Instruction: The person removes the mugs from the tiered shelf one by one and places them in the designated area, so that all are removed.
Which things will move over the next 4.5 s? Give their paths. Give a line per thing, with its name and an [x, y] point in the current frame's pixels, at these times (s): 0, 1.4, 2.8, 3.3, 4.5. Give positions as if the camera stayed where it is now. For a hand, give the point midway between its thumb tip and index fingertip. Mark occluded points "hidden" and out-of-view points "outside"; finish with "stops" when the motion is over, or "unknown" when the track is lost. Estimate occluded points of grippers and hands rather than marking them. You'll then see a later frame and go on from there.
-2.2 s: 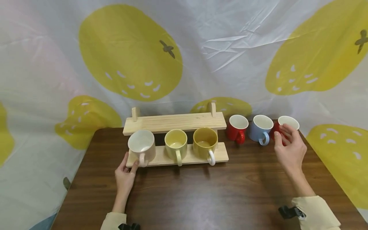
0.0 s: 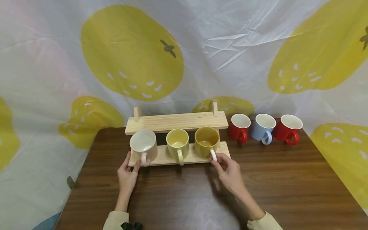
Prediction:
mustard yellow mug with white handle: [207, 142] [236, 140] [247, 153] stops
right hand: [211, 157] [238, 157] [250, 166] [251, 165] [247, 157]

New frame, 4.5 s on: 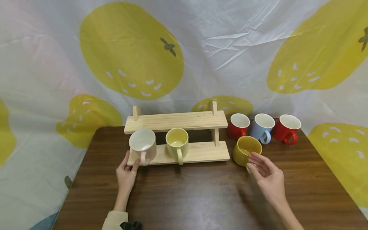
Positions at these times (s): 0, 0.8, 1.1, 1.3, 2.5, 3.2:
pale yellow mug: [177, 142] [177, 142] [177, 142] [177, 142] [190, 140] [215, 131]
right hand: [247, 157] [204, 156] [190, 156] [185, 158] [195, 155] [218, 147]

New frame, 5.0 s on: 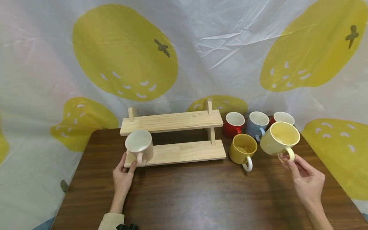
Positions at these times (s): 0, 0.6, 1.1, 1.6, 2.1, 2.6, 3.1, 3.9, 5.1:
pale yellow mug: [280, 139] [271, 148] [268, 148] stops
right hand: [283, 154] [274, 160] [271, 160] [272, 161] [281, 159] [281, 147] [252, 136] [197, 139] [149, 160]

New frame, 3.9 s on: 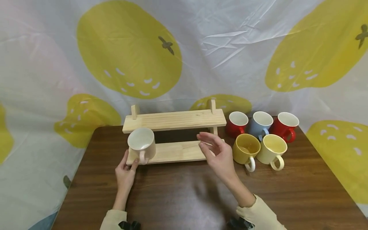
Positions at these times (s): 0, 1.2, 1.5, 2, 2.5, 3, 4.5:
pale pink mug: [141, 143] [141, 143] [141, 143] [142, 145] [143, 146] [146, 147] [192, 128]
right hand: [200, 138] [151, 159] [146, 161] [150, 159] [155, 157] [159, 156] [204, 143]

